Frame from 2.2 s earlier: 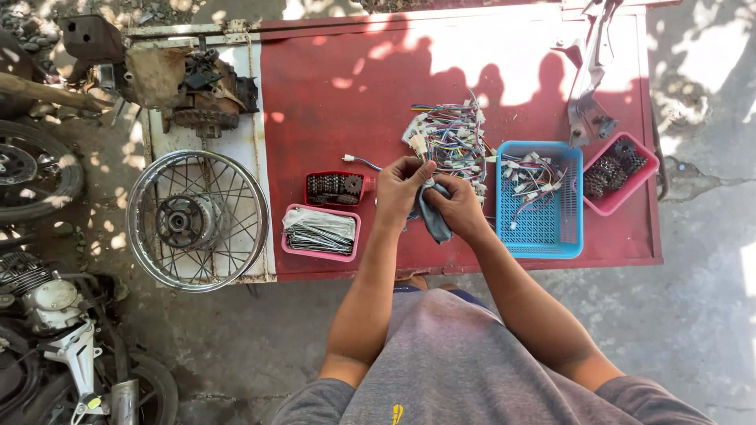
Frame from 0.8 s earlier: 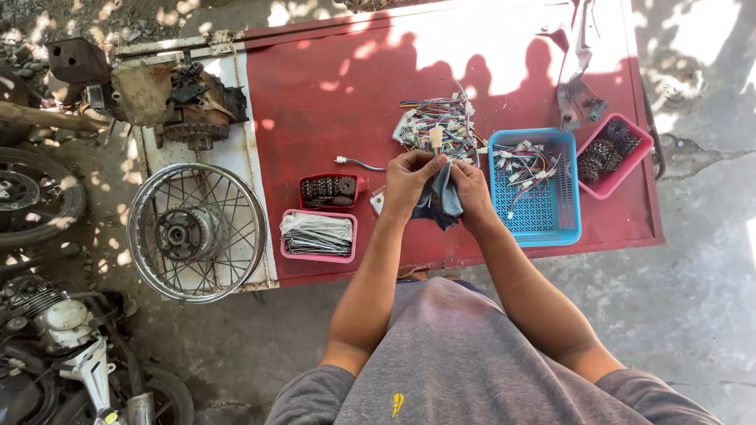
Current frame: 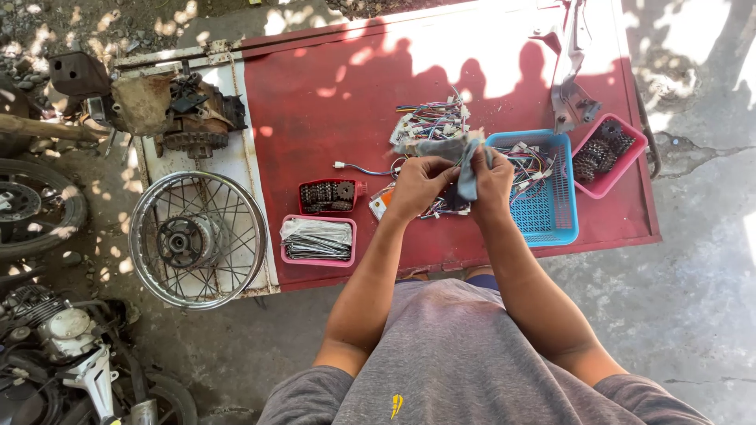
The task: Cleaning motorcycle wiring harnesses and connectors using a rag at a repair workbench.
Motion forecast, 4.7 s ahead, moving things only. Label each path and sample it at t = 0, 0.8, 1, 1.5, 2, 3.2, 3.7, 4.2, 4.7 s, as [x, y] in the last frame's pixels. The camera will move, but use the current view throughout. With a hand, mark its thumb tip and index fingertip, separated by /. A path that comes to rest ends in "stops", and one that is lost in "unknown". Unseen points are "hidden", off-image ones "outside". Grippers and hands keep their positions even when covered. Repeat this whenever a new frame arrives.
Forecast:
blue-grey rag: [463, 163] [476, 183] [478, 185] [444, 191] [443, 209] [591, 217] [578, 232] [536, 232] [459, 251]
multicolored wire harness with white connector: [456, 169] [456, 144] [457, 144] [420, 143] [401, 155] [538, 198] [528, 218] [506, 211] [506, 211]
left hand: [456, 173]/[458, 171] [467, 138]/[473, 141] [475, 142]/[471, 127] [436, 142]/[430, 132] [374, 134]/[374, 127] [524, 196]/[525, 203] [512, 212]/[509, 210] [490, 224]/[491, 219] [438, 248]/[443, 260]
right hand: [477, 144]/[471, 163] [459, 166]/[466, 167] [461, 167]/[469, 171] [436, 171]/[444, 177] [429, 193]/[437, 199] [596, 198]/[594, 203] [584, 209]/[578, 214] [536, 208]/[531, 215] [461, 236]/[457, 240]

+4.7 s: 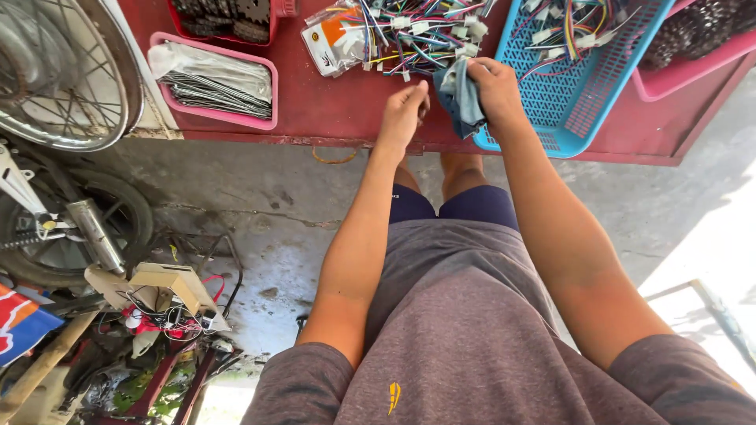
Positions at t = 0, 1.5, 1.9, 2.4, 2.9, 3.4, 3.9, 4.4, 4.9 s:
blue-grey rag: [458, 96] [531, 75] [589, 112] [616, 215] [741, 197] outside [618, 153] [588, 246] outside
thin green-white wire harness with white connector: hidden [541, 51] [654, 66] [576, 215] [676, 282] hidden [575, 231] [560, 344] hidden
left hand: [422, 84]/[425, 109] [475, 98]/[480, 97] [519, 123]/[545, 154] [518, 212]/[506, 262] [571, 398]/[509, 376] unknown
right hand: [472, 66]/[461, 70] [580, 56]/[558, 52] [619, 87]/[614, 94] [677, 204]/[666, 168] outside unknown

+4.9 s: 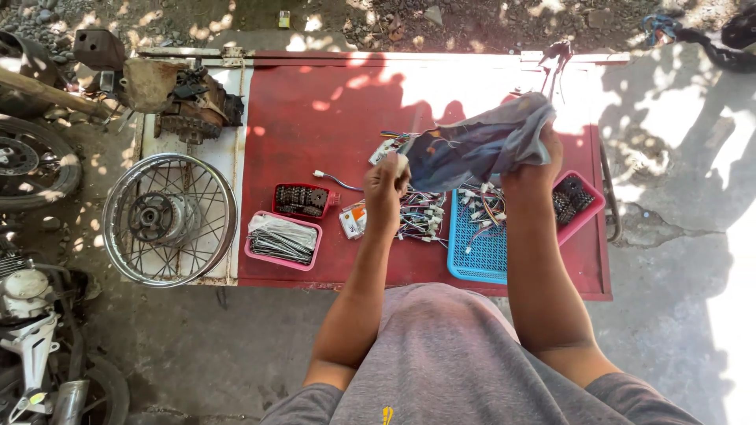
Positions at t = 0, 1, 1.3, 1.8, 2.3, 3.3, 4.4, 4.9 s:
blue-grey rag: [487, 144] [459, 171] [454, 177] [470, 166] [454, 182] [492, 168] [480, 172] [472, 169]
thin green-white wire harness with white connector: [409, 139] [427, 139] [446, 142] [468, 149] [449, 146] [467, 150] [470, 161] [447, 158]
left hand: [390, 152]/[407, 180] [428, 151]/[440, 150] [444, 157]/[445, 156] [459, 170]/[457, 166] [443, 165]/[441, 165] [455, 173]/[451, 171] [460, 177]/[455, 169] [435, 157]/[440, 157]
right hand: [499, 124]/[491, 123] [467, 141]/[460, 148] [453, 150]/[453, 148] [487, 137]/[480, 140] [453, 148]/[451, 148] [534, 147]/[522, 153] [514, 149]/[502, 155] [504, 143]/[494, 148]

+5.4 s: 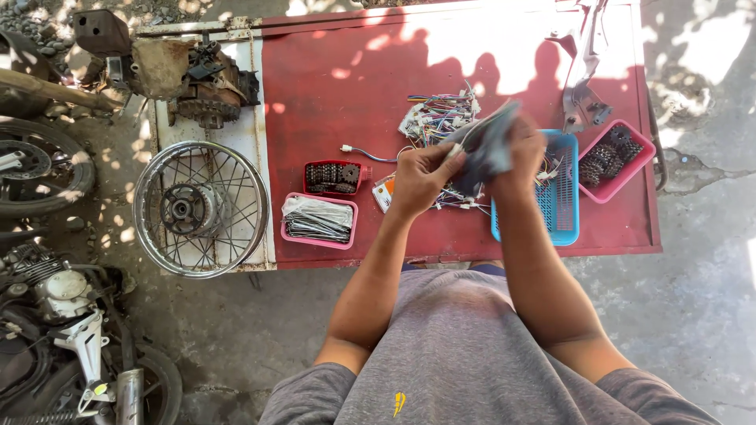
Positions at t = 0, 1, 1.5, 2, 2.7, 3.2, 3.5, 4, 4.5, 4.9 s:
blue-grey rag: [487, 149] [596, 182] [572, 200] [534, 215] [466, 207] [425, 224] [420, 234] [423, 229] [454, 205] [481, 210]
thin green-white wire harness with white connector: [469, 136] [563, 134] [590, 168] hidden hidden hidden hidden hidden hidden hidden
dark-wired harness with white connector: hidden hidden hidden hidden hidden hidden [396, 216] [402, 211] [422, 169] [444, 172]
red-wired harness with white connector: hidden hidden hidden hidden hidden hidden [416, 213] [422, 210] [461, 172] [488, 170]
left hand: [467, 157]/[467, 150] [546, 152]/[537, 147] [566, 203]/[561, 208] [521, 216]/[518, 220] [451, 200]/[447, 196] [414, 223]/[413, 220] [408, 224]/[405, 213] [412, 218]/[413, 207] [445, 171]/[451, 168] [469, 172]/[478, 172]
right hand: [511, 117]/[497, 126] [647, 123]/[580, 129] [587, 164]/[569, 170] [549, 189]/[533, 191] [476, 210]/[469, 198] [430, 220]/[426, 208] [418, 222]/[416, 209] [422, 217]/[422, 209] [454, 173]/[453, 168] [480, 173]/[478, 168]

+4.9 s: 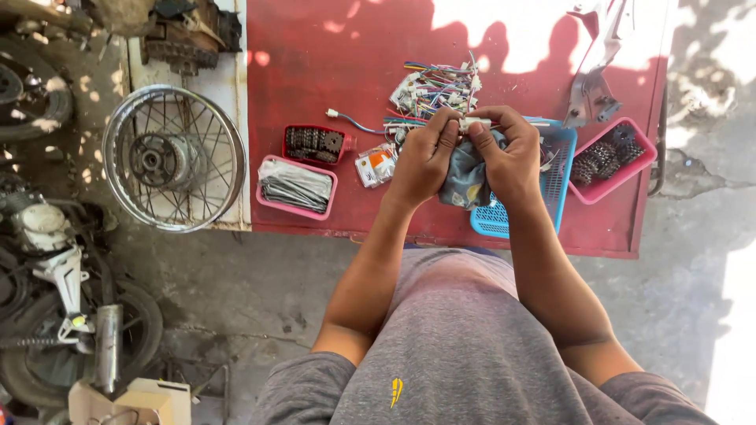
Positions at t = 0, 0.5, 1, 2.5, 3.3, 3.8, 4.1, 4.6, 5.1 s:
blue-grey rag: [467, 175] [526, 201] [512, 198] [458, 178] [466, 162] [531, 102] [434, 130] [466, 123] [475, 87]
dark-wired harness with white connector: [423, 123] [477, 157] [482, 159] [429, 136] [387, 102] [368, 101] [388, 107] [419, 116] [433, 129]
red-wired harness with white connector: [481, 124] [537, 145] [520, 145] [463, 121] [479, 104] [422, 74] [443, 77] [476, 81] [453, 104]
left hand: [454, 124]/[466, 125] [514, 163]/[503, 126] [496, 166]/[494, 174] [430, 138]/[426, 159] [420, 127]/[421, 104] [389, 97]/[399, 125] [431, 123]/[430, 133] [437, 126]/[445, 130] [454, 136]/[442, 163]
right hand: [470, 127]/[468, 121] [519, 154]/[518, 141] [502, 153]/[501, 142] [454, 129]/[457, 118] [494, 102]/[478, 89] [610, 63]/[611, 40] [472, 105]/[468, 102] [503, 82]/[488, 85] [472, 106]/[474, 116]

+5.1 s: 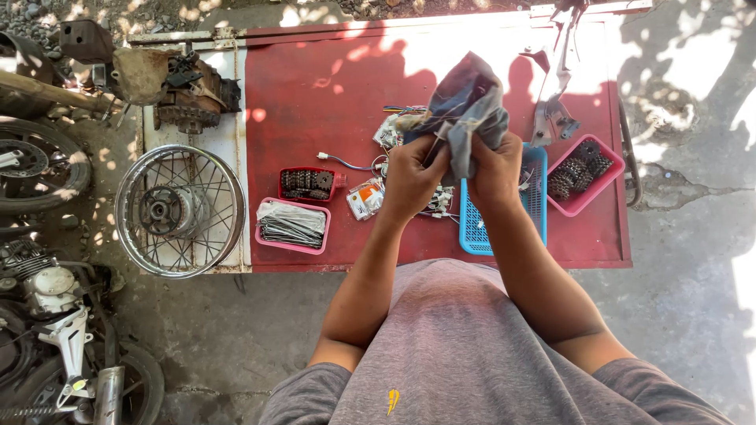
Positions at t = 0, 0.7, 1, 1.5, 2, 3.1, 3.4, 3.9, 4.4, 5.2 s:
blue-grey rag: [465, 112] [499, 97] [447, 110] [453, 110] [445, 114] [478, 121] [546, 111] [521, 118] [506, 121] [492, 124]
dark-wired harness with white connector: [435, 144] [420, 152] [423, 146] [419, 147] [412, 153] [451, 149] [446, 148] [486, 155] [492, 148] [474, 146]
red-wired harness with white connector: [449, 125] [454, 118] [438, 125] [434, 128] hidden hidden [456, 133] [501, 137] hidden hidden
left hand: [453, 148]/[444, 172] [435, 150]/[430, 173] [433, 148]/[433, 169] [431, 149]/[427, 168] [423, 154]/[417, 169] [467, 147]/[454, 164] [461, 145]/[464, 160] [499, 159]/[489, 173] [502, 154]/[495, 167] [487, 153]/[476, 169]
right hand: [465, 127]/[467, 136] [506, 98]/[503, 103] [442, 129]/[447, 133] [449, 128]/[449, 133] [440, 129]/[443, 135] [478, 131]/[482, 130] [561, 104]/[555, 109] [525, 124]/[522, 131] [511, 134]/[503, 137] [497, 128]/[496, 136]

